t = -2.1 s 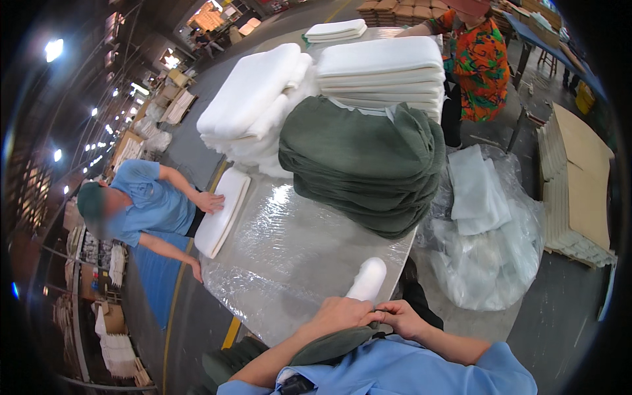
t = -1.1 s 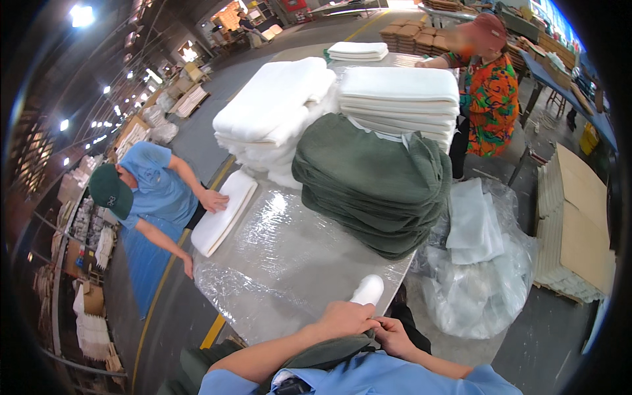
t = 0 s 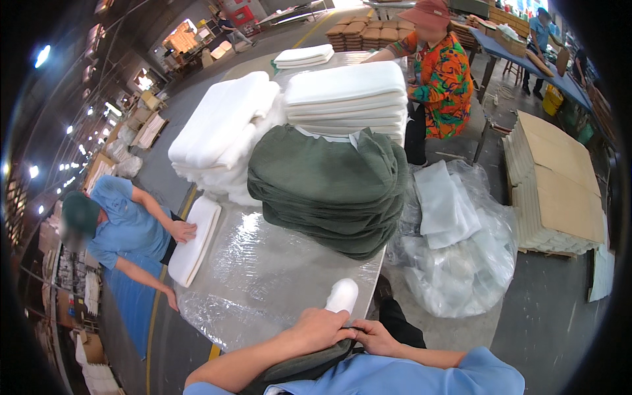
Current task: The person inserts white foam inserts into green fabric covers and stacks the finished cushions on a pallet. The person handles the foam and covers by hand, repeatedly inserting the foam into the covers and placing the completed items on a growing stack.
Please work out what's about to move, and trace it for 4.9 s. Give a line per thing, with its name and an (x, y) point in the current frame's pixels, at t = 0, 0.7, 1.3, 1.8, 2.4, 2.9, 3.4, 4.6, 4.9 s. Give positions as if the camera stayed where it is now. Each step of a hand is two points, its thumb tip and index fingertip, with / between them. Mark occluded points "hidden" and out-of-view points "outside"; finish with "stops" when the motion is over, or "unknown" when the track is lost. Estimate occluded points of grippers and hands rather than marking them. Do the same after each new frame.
green fabric cover: (308, 363) (310, 359) (315, 332) (327, 315) (318, 323) (329, 326) (322, 329) (333, 329) (332, 328)
white foam insert: (342, 297) (342, 298) (341, 281) (346, 280) (345, 281) (352, 286) (349, 288) (359, 288) (361, 288)
left hand: (353, 333)/(339, 327) (340, 326)/(332, 323) (336, 296)/(332, 294) (343, 281)/(342, 288) (341, 286)/(340, 293) (352, 291)/(349, 298) (342, 294)/(341, 298) (354, 292)/(356, 290) (358, 290)/(355, 294)
right hand: (347, 333)/(342, 335) (346, 331)/(351, 324) (344, 298)/(345, 295) (350, 280)/(351, 289) (350, 290)/(355, 301) (359, 290)/(357, 302) (360, 291)/(358, 300) (366, 292)/(364, 296) (366, 291)/(364, 296)

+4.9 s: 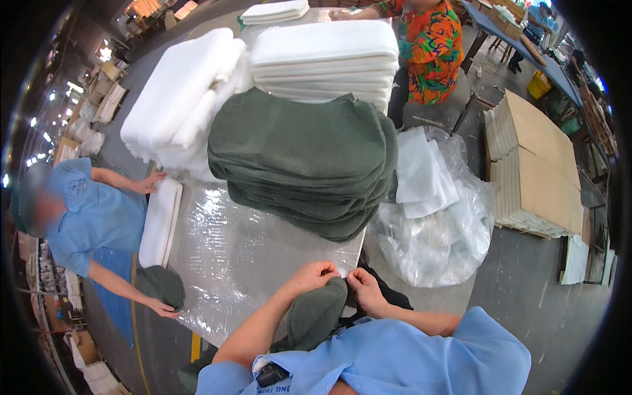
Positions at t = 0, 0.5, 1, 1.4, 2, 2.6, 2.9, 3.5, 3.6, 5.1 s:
green fabric cover: (315, 316) (319, 313) (328, 308) (334, 309) (351, 302) (337, 329) (338, 324) (310, 346) (303, 350) (282, 349)
white foam insert: (342, 272) (344, 272) (344, 276) (344, 279) (344, 283) (343, 282) (346, 278) (323, 293) (316, 300) hidden
left hand: (339, 275)/(335, 278) (344, 277)/(337, 279) (360, 272)/(349, 273) (363, 273)/(358, 273) (365, 270)/(362, 268) (325, 306)/(324, 312) (322, 301)/(317, 305) (295, 349)/(297, 349) (294, 347)/(294, 348) (254, 367)/(259, 364)
right hand: (348, 274)/(345, 280) (349, 274)/(345, 278) (363, 262)/(355, 268) (366, 254)/(359, 262) (363, 259)/(363, 257) (362, 257)/(361, 262) (360, 256)/(361, 261) (334, 284)/(324, 263) (321, 333)/(291, 302) (297, 340)/(274, 330)

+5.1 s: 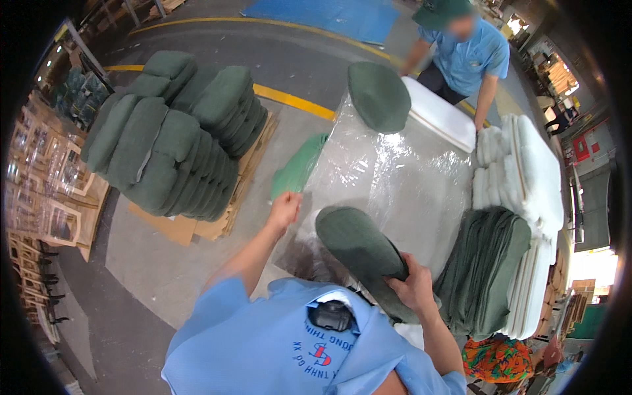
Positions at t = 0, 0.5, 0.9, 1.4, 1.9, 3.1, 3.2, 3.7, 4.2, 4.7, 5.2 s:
green fabric cover: (367, 257) (418, 234) (362, 284) (333, 257) (301, 252) (302, 261) (302, 260) (315, 257) (322, 270) (315, 289) (316, 299)
white foam insert: hidden (408, 154) (437, 256) (406, 266) (353, 275) (344, 264) (347, 268) (356, 278) (361, 292) (358, 303) (354, 302)
left hand: (301, 194)/(302, 199) (392, 214)/(388, 209) (378, 248)/(371, 254) (357, 239)/(348, 242) (326, 245)/(322, 243) (332, 259)/(334, 255) (334, 261)/(334, 259) (345, 256)/(342, 260) (350, 274)/(348, 278) (348, 290)/(345, 285) (349, 292)/(347, 287)
right hand: (389, 280)/(398, 256) (421, 268)/(438, 253) (359, 325)/(359, 304) (331, 292)/(311, 285) (326, 316)/(319, 317) (346, 273)/(344, 275) (347, 273)/(345, 274) (337, 284)/(340, 279) (340, 299)/(344, 291) (344, 312)/(349, 300) (337, 310)/(336, 294)

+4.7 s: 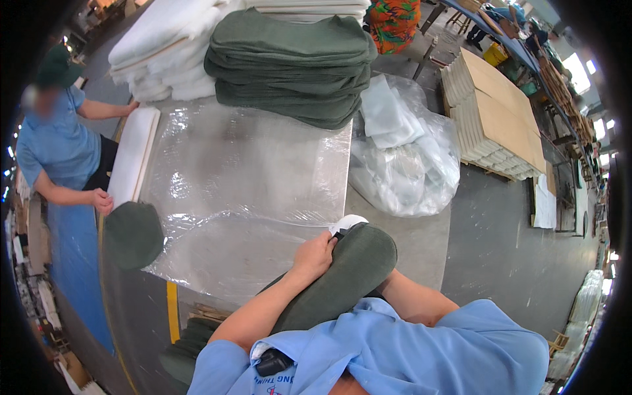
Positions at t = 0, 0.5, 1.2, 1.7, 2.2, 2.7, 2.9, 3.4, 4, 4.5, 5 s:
white foam insert: (347, 223) (347, 225) (347, 225) (347, 226) (347, 227) (346, 221) (350, 221) (356, 227) (354, 228) (359, 229) hidden
left hand: (334, 240)/(330, 240) (336, 239)/(331, 242) (323, 252)/(321, 258) (324, 247)/(317, 254) (330, 241)/(323, 248) (340, 232)/(338, 229) (342, 232)/(341, 229) (356, 232)/(347, 235) (351, 228)/(344, 229) (358, 227)/(350, 227) (351, 225)/(344, 228)
right hand: (360, 239)/(346, 234) (360, 242)/(342, 245) (359, 247)/(343, 249) (357, 245)/(342, 248) (359, 246)/(345, 248) (357, 217)/(357, 222) (358, 219)/(358, 224) (360, 227)/(362, 233) (357, 226)/(357, 233) (361, 227)/(361, 232) (349, 233)/(346, 237)

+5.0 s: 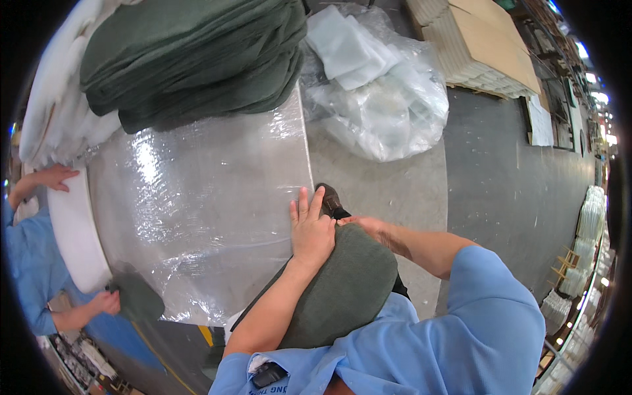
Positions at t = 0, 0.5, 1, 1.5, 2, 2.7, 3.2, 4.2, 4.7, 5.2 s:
green fabric cover: (346, 284) (342, 289) (328, 288) (325, 285) (334, 283) (329, 283) (311, 294) (193, 315) (239, 321) (283, 299)
white foam insert: hidden hidden hidden hidden hidden hidden hidden hidden (273, 236) (330, 239)
left hand: (333, 220)/(325, 223) (329, 223)/(321, 226) (357, 249)/(362, 233) (335, 249)/(340, 236) (318, 242)/(319, 236) (315, 231)/(313, 216) (310, 240)/(309, 223) (180, 294)/(187, 261) (199, 312)/(214, 285) (240, 280)/(257, 262)
right hand: (334, 222)/(331, 228) (328, 235)/(323, 238) (324, 231)/(319, 234) (323, 236)/(318, 236) (386, 232)/(364, 254) (358, 201)/(354, 227) (353, 214)/(342, 212) (269, 382)/(236, 360) (280, 307)/(285, 279) (315, 283)/(308, 268)

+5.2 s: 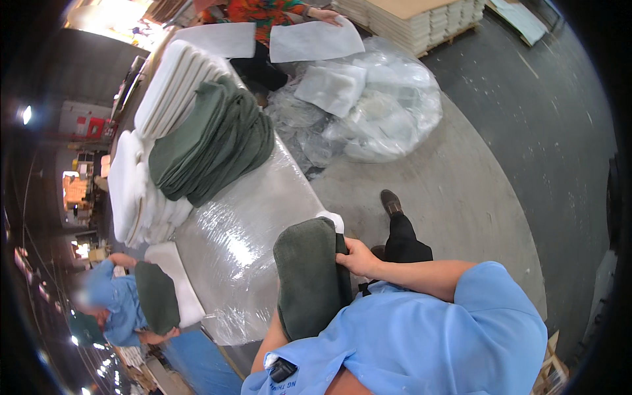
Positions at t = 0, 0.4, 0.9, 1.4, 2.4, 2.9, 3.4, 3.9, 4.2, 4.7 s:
green fabric cover: (310, 276) (322, 270) (321, 268) (317, 268) (312, 271) (335, 273) (340, 271) (345, 273) (352, 275) (377, 258)
left hand: (268, 260)/(288, 253) (300, 208)/(324, 217) (336, 212)/(336, 222) (336, 222)/(337, 223) (328, 228)/(331, 230) (357, 238)/(351, 234) (361, 238)/(355, 235) (363, 238)/(358, 233) (371, 232)/(372, 232) (382, 214)/(380, 216)
right hand: (331, 257)/(325, 248) (343, 237)/(339, 238) (346, 236)/(344, 229) (343, 231)/(344, 231) (335, 233)/(336, 235) (358, 229)/(359, 230) (367, 244)/(367, 240) (366, 235)/(361, 235) (367, 226)/(359, 231) (373, 216)/(363, 219)

